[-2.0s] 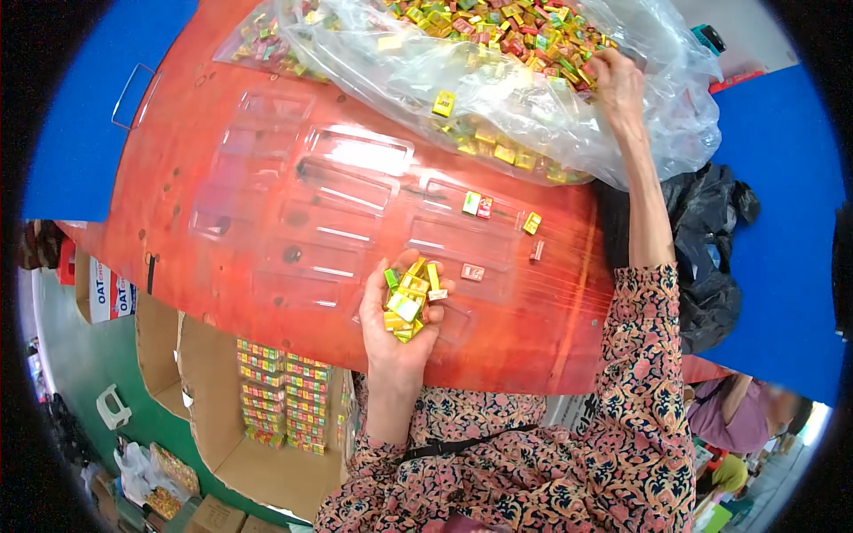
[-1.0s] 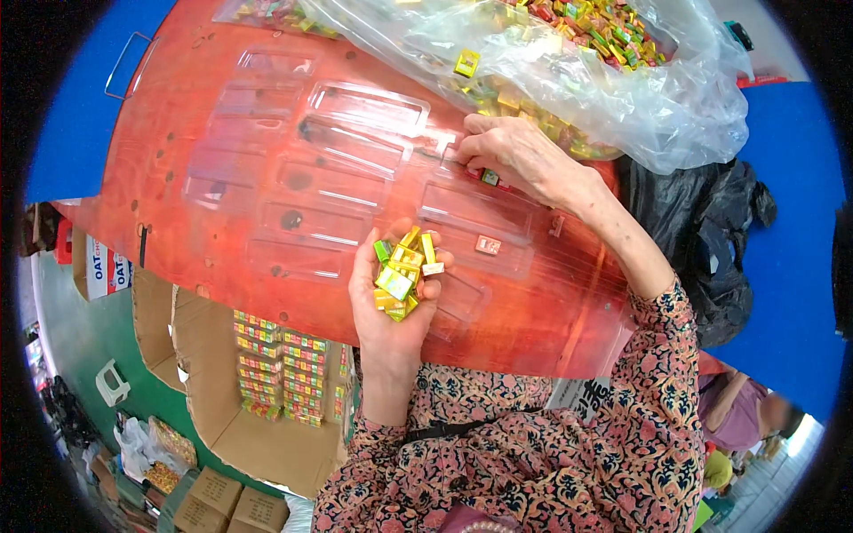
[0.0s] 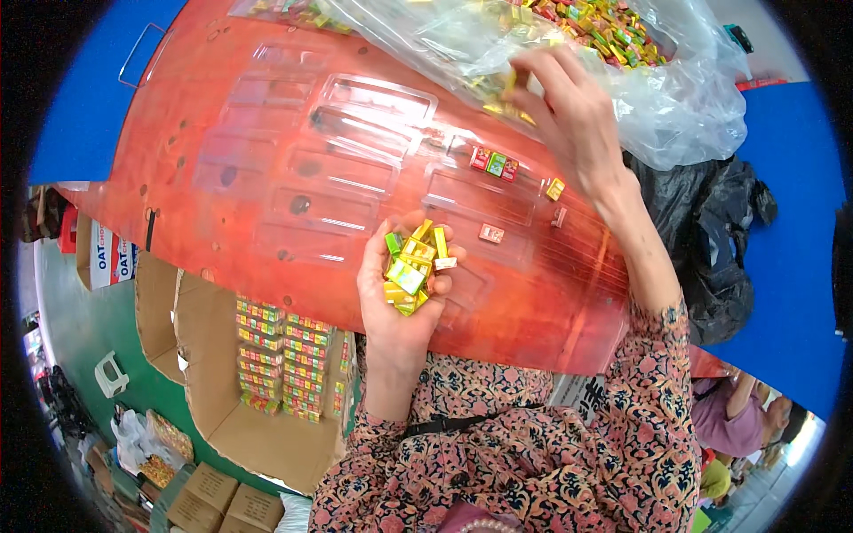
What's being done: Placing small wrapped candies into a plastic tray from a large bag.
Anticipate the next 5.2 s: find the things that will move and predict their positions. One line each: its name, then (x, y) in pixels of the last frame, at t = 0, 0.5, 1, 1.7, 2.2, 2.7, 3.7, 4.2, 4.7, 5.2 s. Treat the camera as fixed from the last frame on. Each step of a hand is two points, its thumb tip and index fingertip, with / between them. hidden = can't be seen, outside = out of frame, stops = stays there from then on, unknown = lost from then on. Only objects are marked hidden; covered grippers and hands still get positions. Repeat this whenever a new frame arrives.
yellow wrapped candy: (510, 83) (518, 172) (526, 176) stops
yellow wrapped candy: (554, 189) (554, 189) (554, 189) (473, 147) (455, 145) (475, 145) stops
red wrapped candy: (560, 216) (560, 216) (560, 216) (560, 216) (560, 216) (560, 216) (522, 150) hidden hidden hidden
green wrapped candy: (407, 277) (407, 277) (407, 277) (401, 281) (391, 278) (396, 273) (398, 278) (386, 278) (400, 271) (467, 137)
green wrapped candy: (393, 243) (392, 244) (391, 245) (387, 249) (381, 247) (385, 242) (383, 247) (375, 247) (384, 246) (382, 246)
right hand: (511, 99)/(518, 72) (518, 180)/(526, 159) (574, 174)/(578, 162) (482, 153)/(489, 133) (467, 145)/(469, 136) (493, 131)/(495, 126) (523, 158)/(523, 146) (513, 131)/(499, 121) (421, 290)/(418, 262) (487, 135)/(477, 124)

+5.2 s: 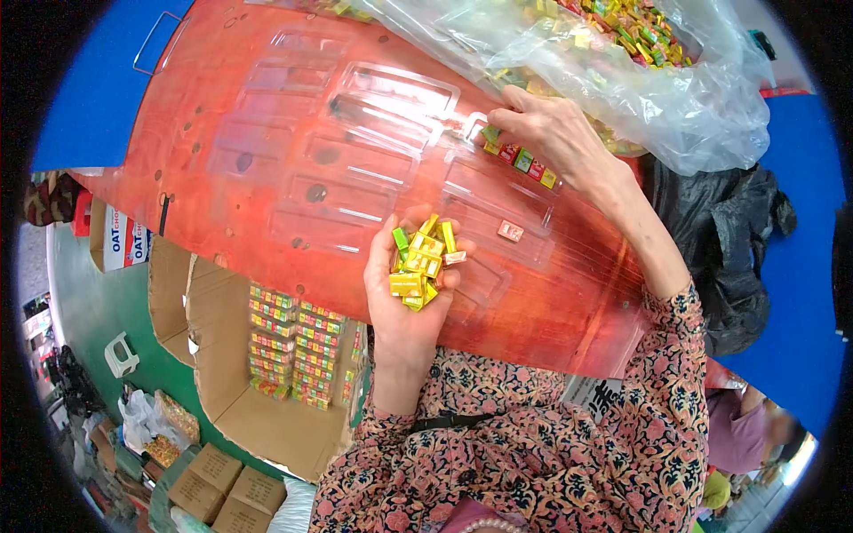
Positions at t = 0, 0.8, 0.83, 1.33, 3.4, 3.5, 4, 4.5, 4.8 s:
handful of wrapped candies: (421, 263) (408, 263) (410, 262) (417, 265) hidden hidden (410, 264) (406, 267) (403, 268)
red wrapped candy: hidden hidden hidden (575, 189) (555, 179) stops
green wrapped candy: (400, 239) (386, 241) (388, 240) (397, 241) hidden hidden (389, 241) (384, 243) (381, 243)
right hand: (511, 131)/(501, 119) (544, 147)/(547, 143) (553, 152)/(556, 149) (579, 180)/(575, 170) (566, 171)/(573, 167) (567, 172)/(574, 168) (560, 199)/(564, 189) (517, 235)/(525, 226) (513, 236)/(519, 226)

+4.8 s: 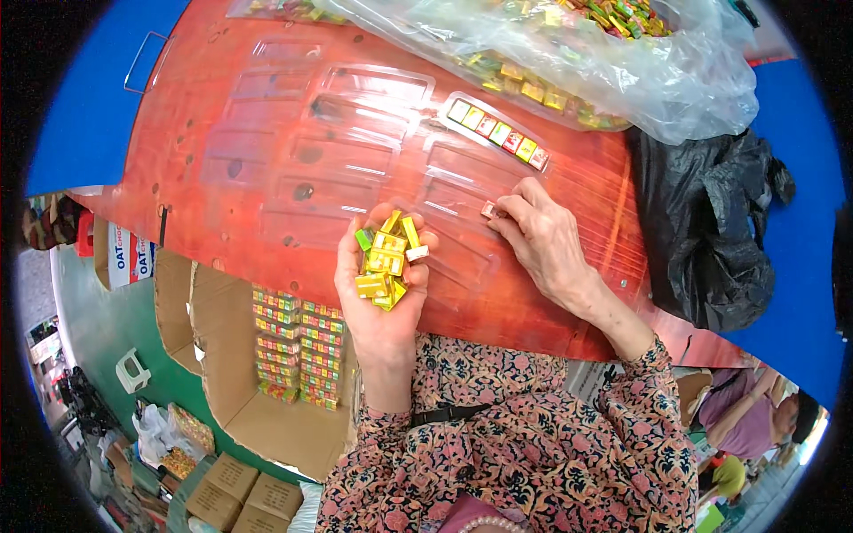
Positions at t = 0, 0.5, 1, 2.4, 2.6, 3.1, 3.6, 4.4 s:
handful of wrapped candies: (386, 261) (384, 261) (384, 262) (397, 255) (404, 261) (416, 282) (416, 256) (406, 260)
red wrapped candy: (489, 209) (477, 211) (482, 207) (455, 165) stops
green wrapped candy: (364, 239) (362, 239) (362, 240) (373, 233) (382, 235) (429, 198) (490, 153) hidden
left hand: (348, 226)/(382, 203) (347, 225)/(378, 206) (345, 227)/(379, 208) (354, 218)/(398, 195) (362, 222)/(402, 205) (376, 229)/(410, 218) (385, 218)/(423, 198) (375, 224)/(408, 204)
right hand: (499, 224)/(504, 212) (488, 225)/(495, 214) (492, 212)/(500, 204) (472, 168)/(450, 151) (418, 205)/(399, 182) (397, 251)/(403, 231) (499, 110)/(472, 135) outside

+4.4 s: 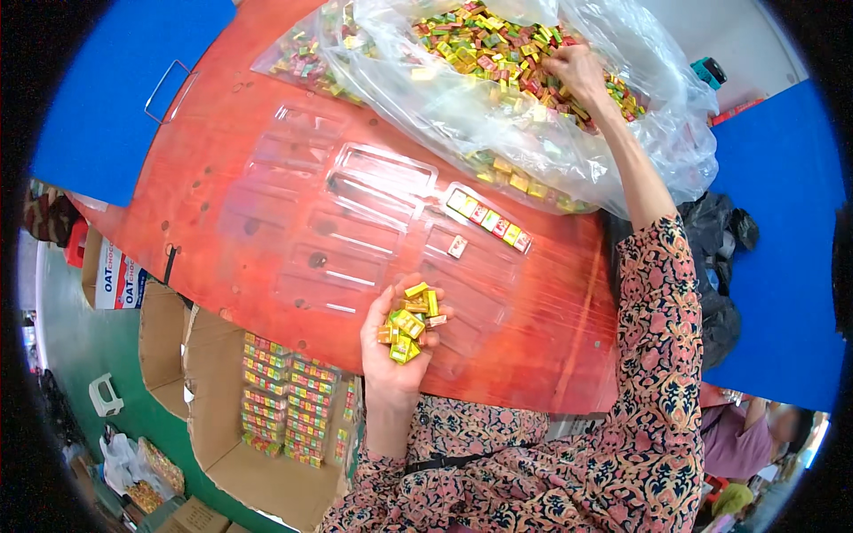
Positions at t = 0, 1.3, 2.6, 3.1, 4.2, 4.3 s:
green wrapped candy: hidden (499, 259) (477, 256) stops
red wrapped candy: hidden hidden (525, 261) (517, 263) (486, 259) (486, 259)
yellow wrapped candy: hidden hidden (539, 273) hidden (529, 256) (530, 258)
right hand: (545, 60)/(552, 58) (490, 235)/(496, 242) (535, 227)/(507, 233) (518, 254)/(514, 251) (538, 249)/(522, 232) (537, 252)/(523, 232)

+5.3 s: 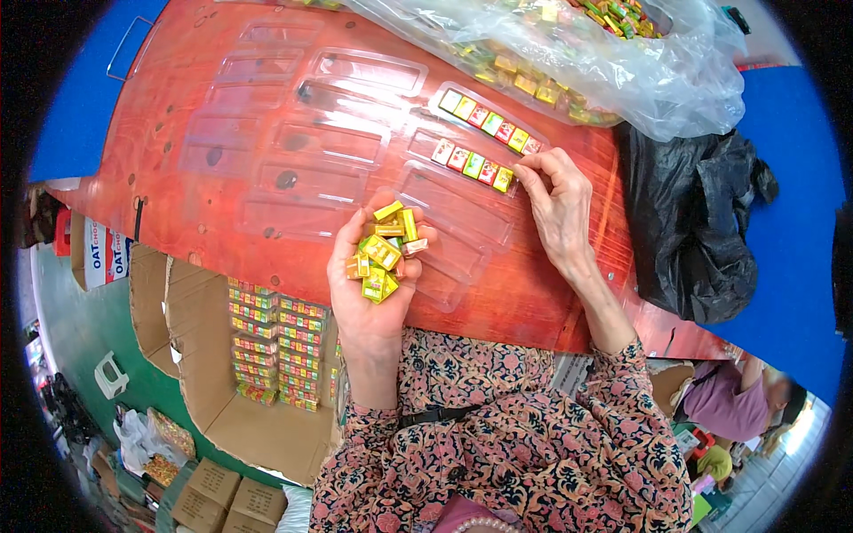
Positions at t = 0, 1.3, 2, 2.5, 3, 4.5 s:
handful of wrapped candies: (382, 251) (384, 250) (406, 252) (442, 259) (412, 253) (390, 250)
yellow wrapped candy: (408, 224) (411, 224) (440, 233) (469, 229) (518, 174) hidden
left hand: (353, 215)/(383, 194) (353, 215)/(385, 192) (381, 213)/(418, 193) (419, 219)/(462, 202) (382, 210)/(424, 195) (362, 214)/(399, 196)
right hand: (521, 172)/(526, 168) (512, 187)/(519, 179) (453, 220)/(454, 202) (475, 236)/(482, 221) (529, 170)/(531, 165) (614, 4)/outside

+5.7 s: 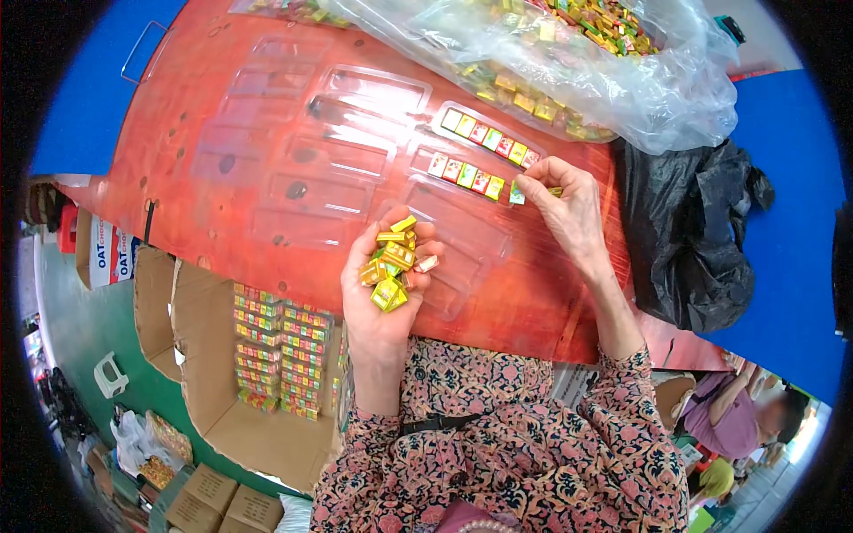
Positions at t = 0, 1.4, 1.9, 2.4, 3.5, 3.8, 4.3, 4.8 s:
handful of wrapped candies: (393, 263) (389, 265) (392, 264) (393, 263) (392, 262) (398, 263) (396, 265) (388, 284)
yellow wrapped candy: (554, 192) (519, 135) (488, 131) (425, 152) stops
left hand: (366, 229)/(398, 208) (361, 230)/(395, 209) (365, 229)/(395, 209) (366, 228)/(398, 212) (364, 229)/(396, 209) (369, 228)/(404, 210) (370, 231)/(406, 213) (359, 248)/(397, 236)
right hand: (524, 181)/(529, 183) (524, 132)/(516, 122) (492, 133)/(487, 121) (434, 148)/(431, 138) (501, 148)/(493, 136) (467, 181)/(455, 167) (450, 227)/(440, 219) (421, 251)/(408, 236)

